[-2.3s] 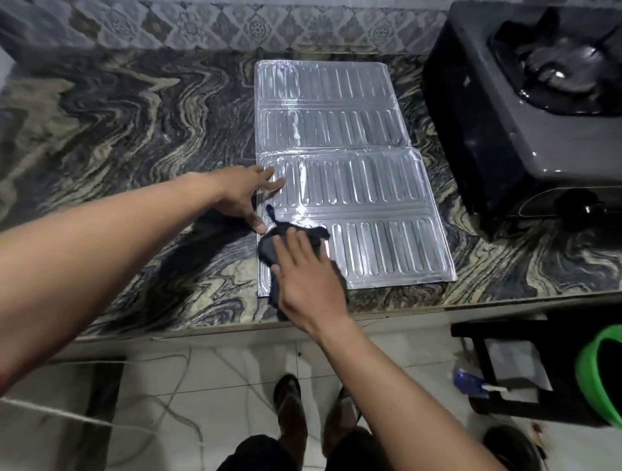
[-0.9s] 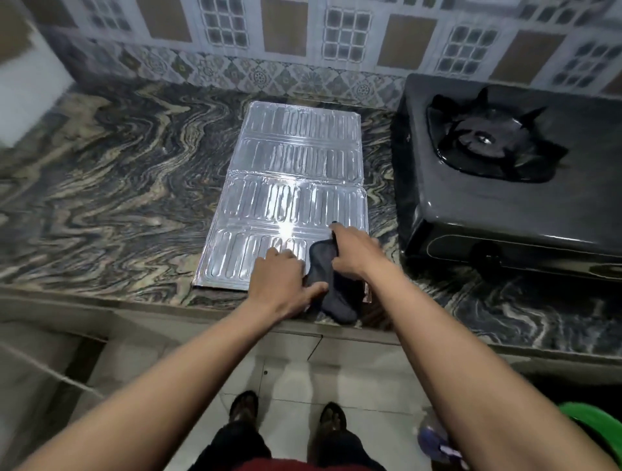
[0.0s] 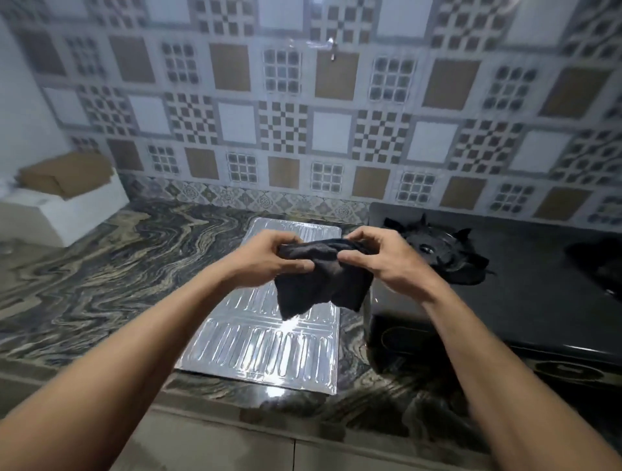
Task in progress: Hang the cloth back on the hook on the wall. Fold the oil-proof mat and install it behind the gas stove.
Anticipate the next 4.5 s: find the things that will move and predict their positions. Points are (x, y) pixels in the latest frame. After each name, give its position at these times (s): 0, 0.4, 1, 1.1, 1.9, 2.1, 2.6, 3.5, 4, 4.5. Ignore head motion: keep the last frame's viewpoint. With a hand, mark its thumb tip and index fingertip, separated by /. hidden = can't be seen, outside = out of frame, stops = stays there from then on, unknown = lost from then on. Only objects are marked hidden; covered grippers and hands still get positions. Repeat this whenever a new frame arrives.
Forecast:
dark gray cloth: (323, 277) (325, 213) (333, 122) (335, 112) (328, 77) (329, 81) (331, 75) stops
ribbed aluminum foil mat: (272, 316) (272, 316) (272, 316) (272, 316) (272, 316) (272, 316) (272, 316) (288, 287) (280, 307) (273, 294)
left hand: (311, 265)/(305, 263) (307, 178)/(314, 167) (322, 89)/(332, 80) (324, 87)/(333, 74) (327, 59)/(325, 50) (325, 69)/(327, 57) (319, 77)/(306, 58) (253, 257)/(224, 261) (252, 320)/(210, 314) (220, 281)/(203, 271)
right hand: (338, 256)/(341, 250) (354, 204)/(341, 175) (349, 108)/(342, 89) (350, 100)/(342, 75) (347, 79)/(342, 58) (344, 72)/(340, 55) (355, 71)/(351, 48) (270, 234)/(260, 216) (272, 281)/(242, 268) (257, 257)/(228, 238)

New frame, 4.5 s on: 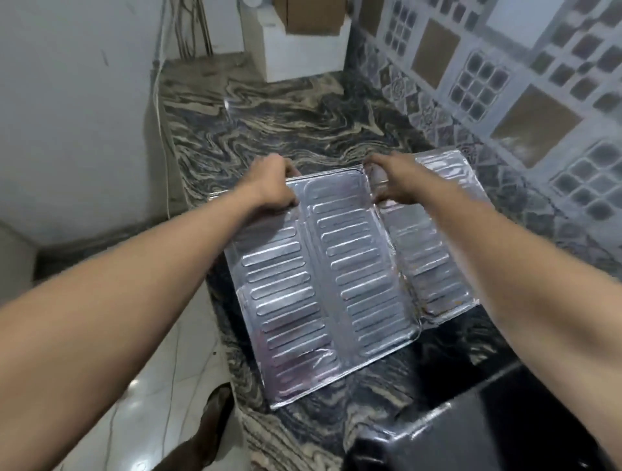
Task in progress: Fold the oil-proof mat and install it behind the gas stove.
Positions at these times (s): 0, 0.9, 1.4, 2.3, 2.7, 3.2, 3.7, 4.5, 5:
ribbed aluminum foil mat: (360, 262) (450, 207) (429, 206) (586, 170) (578, 136) outside outside outside outside
left hand: (298, 203)/(295, 179) (341, 64)/(323, 15) (421, 76)/(279, 66) (390, 90)/(418, 72) (442, 78)/(460, 69) (478, 20)/outside (457, 74)/(512, 54) (614, 154)/outside outside
right hand: (370, 211)/(364, 165) (470, 95)/(465, 98) (467, 98)/(445, 99) outside/(597, 75) outside/(617, 65) outside outside outside outside

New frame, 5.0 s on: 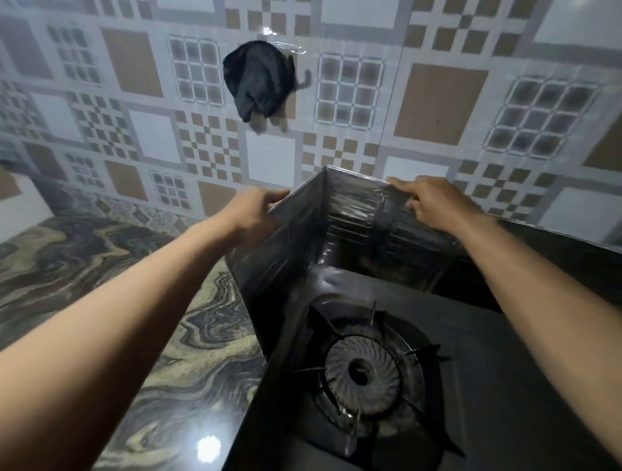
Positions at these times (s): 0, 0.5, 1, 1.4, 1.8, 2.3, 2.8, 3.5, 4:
ribbed aluminum foil mat: (379, 228) (373, 232) (382, 238) (390, 227) (391, 228) (388, 248) (383, 243) (413, 237) (422, 247)
left hand: (288, 217)/(294, 189) (294, 236)/(295, 224) (284, 231)/(290, 224) (285, 248)/(295, 214) (283, 242)/(300, 192) (296, 248)/(305, 235) (313, 230)/(322, 190) (403, 239)/(410, 193) (419, 249)/(431, 211)
right hand: (413, 203)/(391, 176) (389, 203)/(364, 170) (311, 210)/(305, 184) (304, 227)/(305, 177) (298, 229)/(300, 173) (359, 219)/(348, 190) (371, 222)/(355, 190) (468, 246)/(453, 219) (475, 247)/(471, 208)

